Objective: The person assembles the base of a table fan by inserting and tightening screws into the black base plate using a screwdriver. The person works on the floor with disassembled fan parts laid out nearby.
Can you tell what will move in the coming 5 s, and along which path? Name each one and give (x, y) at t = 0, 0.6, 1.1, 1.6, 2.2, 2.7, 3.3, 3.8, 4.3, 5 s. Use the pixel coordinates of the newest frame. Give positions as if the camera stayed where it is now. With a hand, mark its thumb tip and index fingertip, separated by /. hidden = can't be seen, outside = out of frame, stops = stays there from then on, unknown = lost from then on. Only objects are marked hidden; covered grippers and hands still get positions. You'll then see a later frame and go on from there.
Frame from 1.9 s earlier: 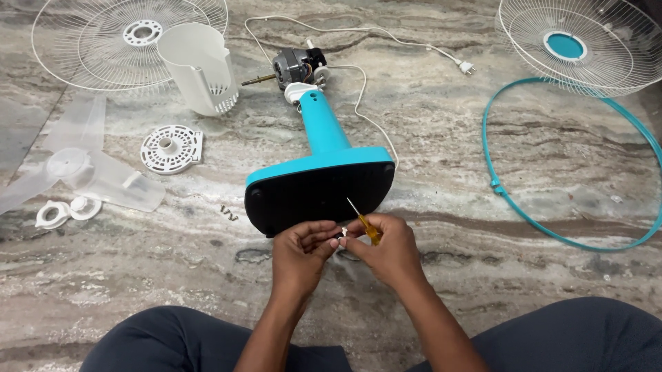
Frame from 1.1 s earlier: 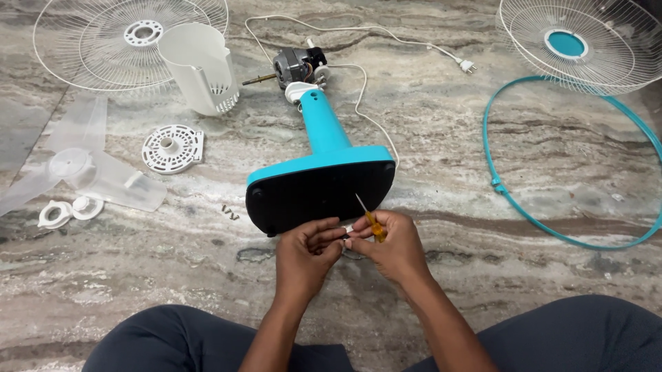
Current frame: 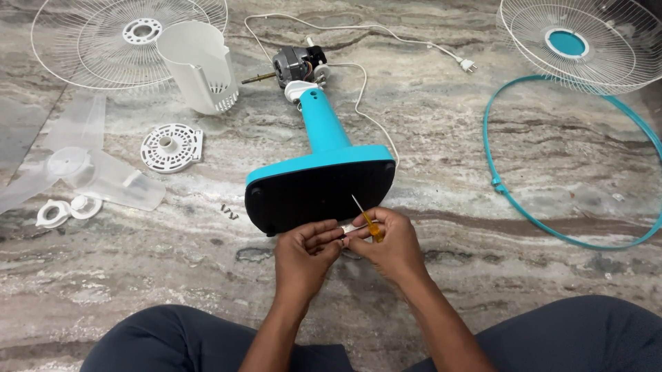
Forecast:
yellow-handled screwdriver: (368, 220) (365, 223) (367, 223) (366, 223) (365, 223) (365, 223) (362, 223) (362, 225) (354, 234) (370, 225)
small black rubber foot: (342, 239) (340, 242) (345, 240) (345, 241) (343, 243) (341, 237) (341, 241) (336, 241) (328, 249) (327, 251)
left hand: (340, 242)/(334, 222) (340, 244)/(333, 223) (344, 246)/(345, 239) (343, 245)/(344, 238) (343, 244)/(343, 240) (341, 244)/(340, 235) (339, 245)/(342, 235) (335, 242)/(334, 235) (327, 248)/(327, 241) (331, 254)/(330, 242)
right hand: (345, 240)/(355, 228) (345, 242)/(365, 223) (348, 242)/(362, 223) (348, 242)/(361, 223) (348, 242)/(361, 227) (345, 242)/(355, 227) (346, 245)/(357, 222) (342, 241)/(350, 223) (351, 240)/(353, 229) (351, 216)/(360, 222)

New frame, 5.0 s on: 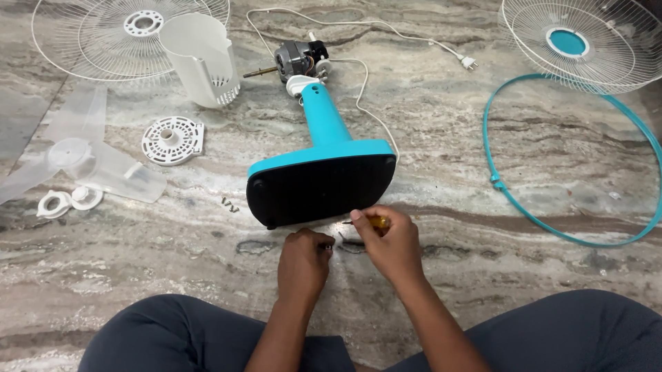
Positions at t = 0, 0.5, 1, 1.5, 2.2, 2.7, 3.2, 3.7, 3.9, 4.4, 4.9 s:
yellow-handled screwdriver: (370, 222) (360, 233) (357, 237) stops
right hand: (351, 213)/(360, 219) (351, 233)/(351, 229) (350, 241)/(351, 234) (349, 241)/(350, 232) (349, 239)/(348, 237) stops

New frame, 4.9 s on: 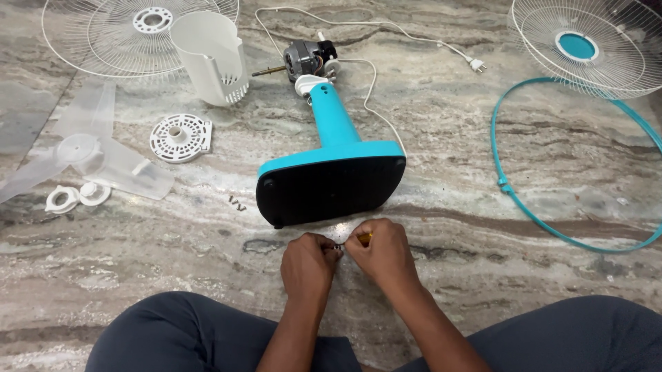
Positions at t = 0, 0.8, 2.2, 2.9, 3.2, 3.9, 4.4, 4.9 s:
yellow-handled screwdriver: (362, 239) (364, 240) (365, 240) (361, 244) (364, 242) (391, 215) (369, 238) (364, 234)
small black rubber foot: (337, 247) (337, 247) (336, 247) (336, 248) (335, 248) (335, 248) (334, 249) (338, 232)
left hand: (339, 250)/(331, 244) (339, 250)/(332, 246) (331, 248)/(328, 246) (329, 248)/(330, 245) (328, 248)/(329, 246) (326, 246)/(328, 242) (335, 254)/(332, 244) (339, 229)/(341, 234)
right hand: (350, 240)/(353, 239) (351, 240)/(356, 236) (352, 240)/(354, 238) (349, 243)/(350, 240) (353, 242)/(354, 242) (381, 207)/(387, 216) (360, 249)/(366, 247) (361, 244)/(360, 240)

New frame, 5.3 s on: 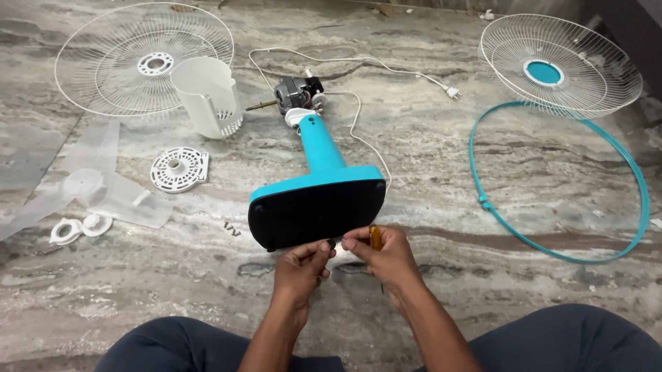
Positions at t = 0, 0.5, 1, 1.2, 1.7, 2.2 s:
small black rubber foot: (331, 244) (335, 244) (339, 246) (341, 247) (347, 249) (352, 259)
left hand: (329, 242)/(333, 244) (334, 247)/(336, 243) (339, 250)/(342, 246) (340, 250)/(344, 242) (350, 256)/(348, 253) (350, 263)/(351, 261)
right hand: (345, 242)/(347, 241) (340, 247)/(342, 247) (339, 252)/(341, 238) (342, 249)/(345, 243) (348, 251)/(354, 245) (353, 264)/(355, 258)

